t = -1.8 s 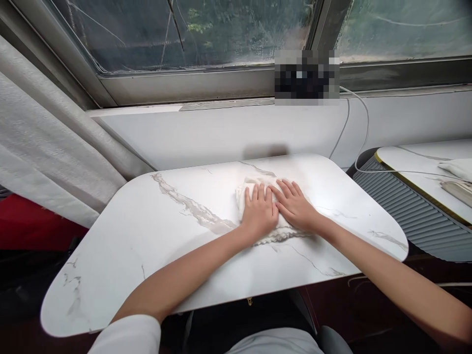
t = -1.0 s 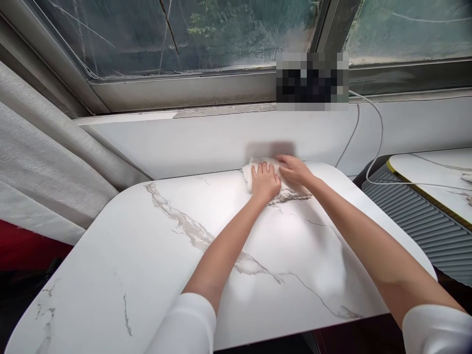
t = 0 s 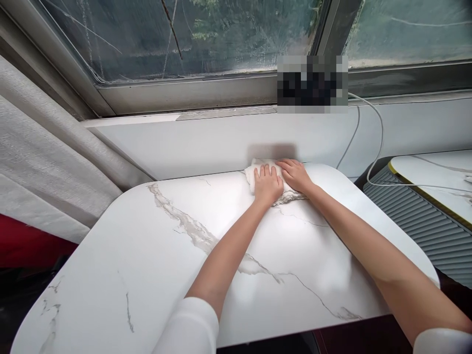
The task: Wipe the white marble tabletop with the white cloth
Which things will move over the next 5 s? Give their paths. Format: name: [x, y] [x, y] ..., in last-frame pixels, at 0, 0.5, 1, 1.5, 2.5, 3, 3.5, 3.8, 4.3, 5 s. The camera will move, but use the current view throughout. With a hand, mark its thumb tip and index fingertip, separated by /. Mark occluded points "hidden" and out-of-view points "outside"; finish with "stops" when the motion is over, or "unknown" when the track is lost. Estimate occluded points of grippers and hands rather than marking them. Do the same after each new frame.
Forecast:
white cloth: [276, 182] [292, 205] [347, 262] [385, 259] [316, 176] [332, 189] [360, 234] [363, 263] [315, 235] [287, 186]
left hand: [277, 176]/[273, 168] [297, 198]/[289, 184] [357, 263]/[340, 230] [404, 262]/[379, 228] [321, 169]/[317, 162] [338, 185]/[329, 173] [379, 234]/[360, 213] [385, 262]/[364, 240] [320, 221]/[314, 210] [289, 174]/[286, 166]
right hand: [284, 169]/[276, 165] [299, 191]/[288, 180] [350, 251]/[335, 222] [391, 244]/[369, 219] [319, 164]/[313, 158] [337, 179]/[329, 169] [374, 219]/[358, 203] [377, 245]/[358, 223] [321, 214]/[312, 200] [294, 173]/[290, 167]

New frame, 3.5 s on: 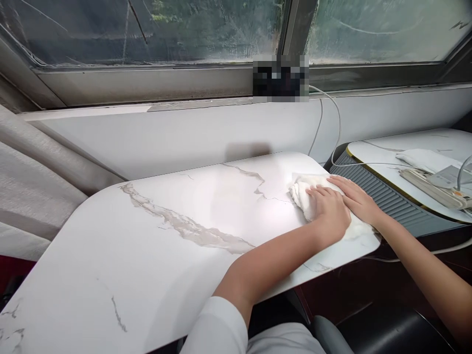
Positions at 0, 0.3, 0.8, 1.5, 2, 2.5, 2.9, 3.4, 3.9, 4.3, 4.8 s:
white cloth: [328, 206] [331, 228] [294, 213] [268, 175] [247, 173] [242, 186] [252, 220] [232, 278] [201, 247] [194, 197] [177, 186]
left hand: [342, 204]/[327, 190] [346, 223]/[331, 210] [297, 199]/[292, 192] [268, 163]/[265, 156] [245, 160]/[244, 154] [240, 174]/[238, 164] [248, 205]/[246, 190] [228, 261]/[230, 232] [194, 232]/[195, 213] [186, 187]/[191, 177] [167, 177]/[172, 170]
right hand: [337, 193]/[325, 182] [340, 213]/[326, 197] [298, 193]/[290, 183] [273, 162]/[269, 156] [251, 159]/[248, 154] [246, 174]/[241, 163] [252, 207]/[248, 190] [234, 262]/[228, 232] [199, 231]/[195, 210] [192, 186]/[192, 173] [174, 176]/[176, 165]

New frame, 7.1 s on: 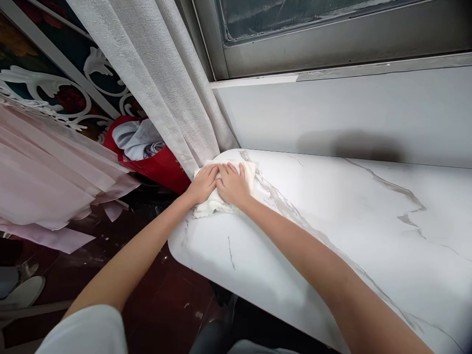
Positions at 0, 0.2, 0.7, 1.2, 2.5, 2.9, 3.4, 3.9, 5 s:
white cloth: [223, 188] [235, 170] [240, 164] [230, 182] [241, 248] [252, 186] [267, 165] [285, 168] [315, 294]
left hand: [219, 179]/[225, 170] [233, 161]/[237, 154] [236, 157]/[240, 149] [226, 173]/[232, 164] [236, 235]/[242, 211] [246, 178]/[250, 167] [265, 157]/[268, 149] [283, 160]/[285, 152] [312, 272]/[307, 237]
right hand: [219, 178]/[218, 166] [235, 161]/[237, 154] [236, 159]/[238, 149] [222, 183]/[224, 168] [243, 233]/[236, 211] [250, 177]/[249, 166] [269, 158]/[268, 147] [288, 163]/[285, 152] [318, 280]/[307, 242]

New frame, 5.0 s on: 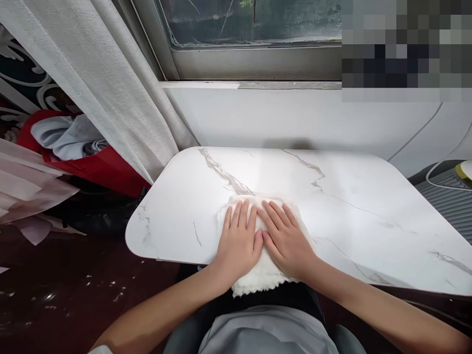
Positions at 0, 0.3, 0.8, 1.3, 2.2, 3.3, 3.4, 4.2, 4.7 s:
white cloth: [262, 243] [276, 245] [283, 204] [284, 167] [296, 171] [344, 253] [351, 252] [334, 174] [341, 166]
left hand: [259, 228]/[255, 206] [276, 231]/[271, 207] [280, 191]/[279, 178] [279, 155]/[279, 149] [295, 160]/[293, 152] [352, 244]/[338, 216] [358, 244]/[344, 216] [338, 164]/[332, 155] [346, 155]/[340, 148]
right hand: [263, 232]/[255, 209] [280, 233]/[270, 209] [285, 193]/[280, 179] [284, 157]/[278, 148] [299, 161]/[294, 152] [350, 244]/[341, 217] [357, 243]/[347, 218] [340, 163]/[331, 158] [348, 154]/[339, 149]

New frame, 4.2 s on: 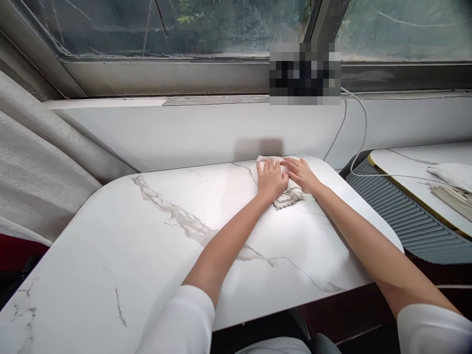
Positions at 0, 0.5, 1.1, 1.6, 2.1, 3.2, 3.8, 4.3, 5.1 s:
white cloth: [283, 182] [289, 171] [310, 179] [340, 216] [356, 247] [335, 212] [302, 173] [285, 177] [290, 238]
left hand: [284, 172]/[279, 163] [290, 162]/[285, 155] [314, 170]/[305, 160] [347, 212]/[332, 191] [366, 244]/[348, 216] [340, 205]/[330, 186] [303, 165]/[298, 156] [286, 168]/[281, 158] [299, 230]/[291, 207]
right hand: [286, 171]/[278, 166] [292, 160]/[284, 156] [314, 168]/[306, 161] [347, 209]/[334, 191] [363, 242]/[350, 217] [339, 201]/[328, 185] [304, 163]/[297, 155] [286, 166]/[279, 157] [298, 226]/[292, 201]

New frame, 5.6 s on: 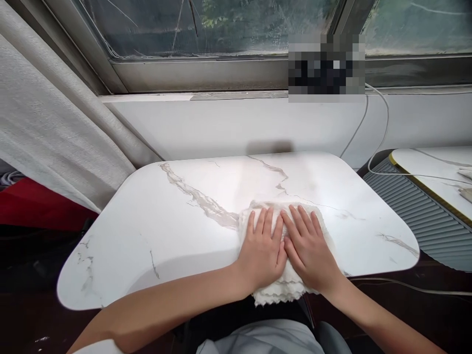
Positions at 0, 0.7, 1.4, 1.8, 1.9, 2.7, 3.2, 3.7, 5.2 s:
white cloth: [283, 250] [249, 207] [237, 169] [218, 175] [216, 181] [170, 270] [143, 247] [168, 184] [126, 250]
left hand: [284, 243]/[283, 217] [247, 194]/[248, 184] [231, 154]/[236, 156] [214, 164]/[218, 161] [212, 172]/[216, 166] [176, 260]/[179, 229] [144, 234]/[146, 211] [164, 178]/[168, 169] [121, 241]/[131, 219]
right hand: [286, 239]/[284, 211] [252, 193]/[249, 180] [237, 161]/[236, 154] [216, 172]/[218, 160] [212, 179]/[215, 165] [170, 276]/[163, 248] [141, 240]/[132, 228] [168, 179]/[171, 168] [123, 251]/[130, 224]

